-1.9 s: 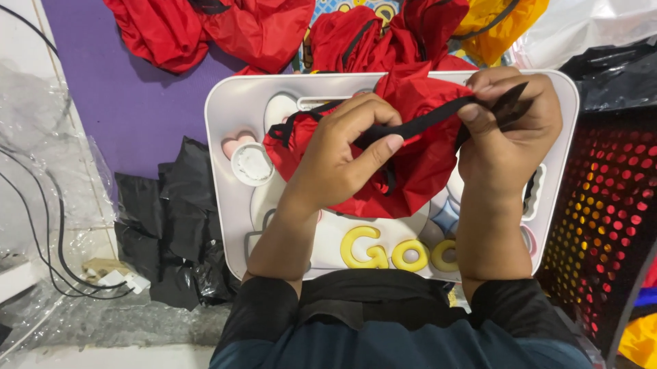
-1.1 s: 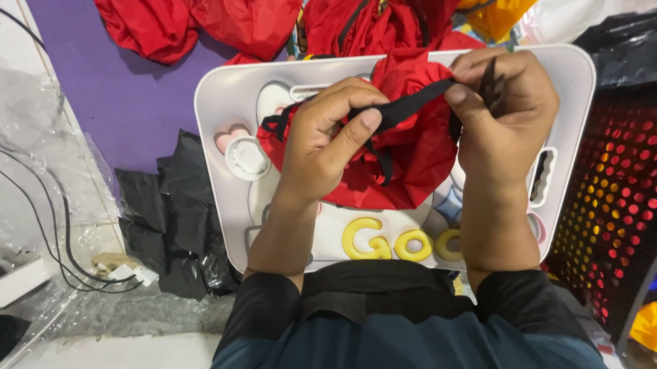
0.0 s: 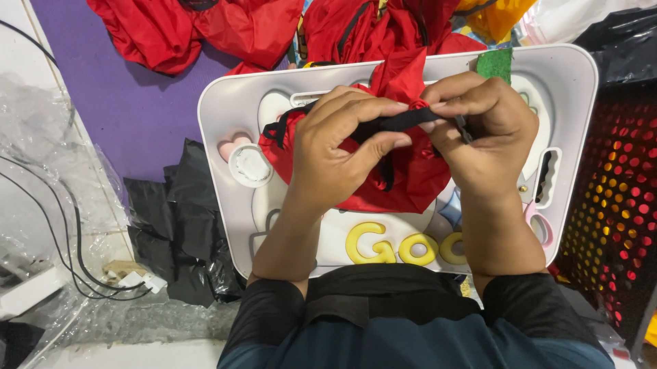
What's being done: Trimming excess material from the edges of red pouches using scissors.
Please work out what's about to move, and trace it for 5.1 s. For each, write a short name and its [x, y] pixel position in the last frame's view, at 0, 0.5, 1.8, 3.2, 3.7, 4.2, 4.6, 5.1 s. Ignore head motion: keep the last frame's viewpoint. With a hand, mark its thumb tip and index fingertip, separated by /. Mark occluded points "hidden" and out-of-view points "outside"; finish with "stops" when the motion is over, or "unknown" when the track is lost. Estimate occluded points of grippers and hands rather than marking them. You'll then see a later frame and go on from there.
red pouch with black elastic trim: [378, 146] [376, 147] [362, 145] [371, 144] stops
black thread snips: [463, 127] [452, 118] [411, 109] [429, 122] [450, 106] [451, 110] [417, 108] [467, 86]
left hand: [411, 135]/[400, 112] [402, 130]/[389, 109] [381, 113]/[363, 103] [381, 115]/[373, 124] [363, 106]/[357, 138] [375, 119]/[385, 112] [362, 106]/[372, 102] [365, 109]/[377, 113]
right hand: [428, 112]/[442, 113] [424, 109]/[431, 108] [405, 125]/[417, 95] [400, 123]/[414, 107] [415, 109]/[445, 92] [421, 97]/[441, 85] [402, 116]/[415, 89] [457, 102]/[477, 73]

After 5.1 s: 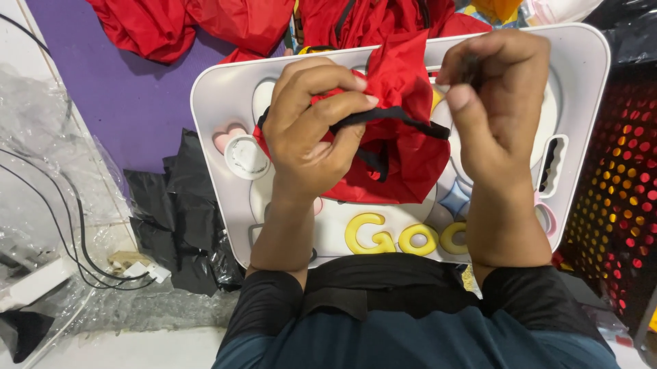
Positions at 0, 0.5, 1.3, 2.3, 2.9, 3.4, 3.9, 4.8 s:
black thread snips: [468, 70] [462, 132] [485, 108] [441, 107] [437, 91] [419, 105] [416, 107] [433, 100]
left hand: [361, 96]/[372, 100] [397, 119]/[383, 87] [371, 115]/[381, 106] [368, 108]/[366, 112] [361, 96]/[371, 94] [363, 100]/[373, 100] stops
right hand: [458, 87]/[479, 55] [437, 88]/[444, 92] [472, 59]/[472, 66] [389, 93]/[403, 97] [419, 107]/[425, 66] [411, 119]/[411, 87] [405, 121]/[411, 95] [419, 116]/[425, 81]

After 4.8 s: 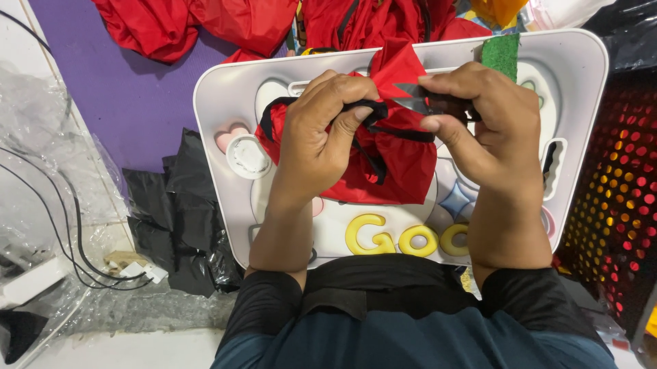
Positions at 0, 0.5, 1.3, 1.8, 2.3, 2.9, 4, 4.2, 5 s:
black thread snips: [435, 103] [414, 112] [419, 110] [424, 109] [433, 102] [411, 111] [417, 110] [426, 109] [414, 111]
left hand: [367, 102]/[377, 102] [374, 104]/[383, 105] [372, 104]/[382, 104] [374, 105]/[382, 108] [354, 97]/[366, 92] [362, 101]/[372, 101] [367, 104]/[377, 110] [364, 103]/[374, 109] [368, 107]/[379, 109]
right hand: [421, 118]/[428, 83] [404, 126]/[411, 96] [410, 124]/[416, 94] [412, 120]/[420, 95] [418, 115]/[426, 83] [405, 127]/[409, 92] [409, 125]/[415, 91] [415, 121]/[421, 90] [405, 125]/[411, 99]

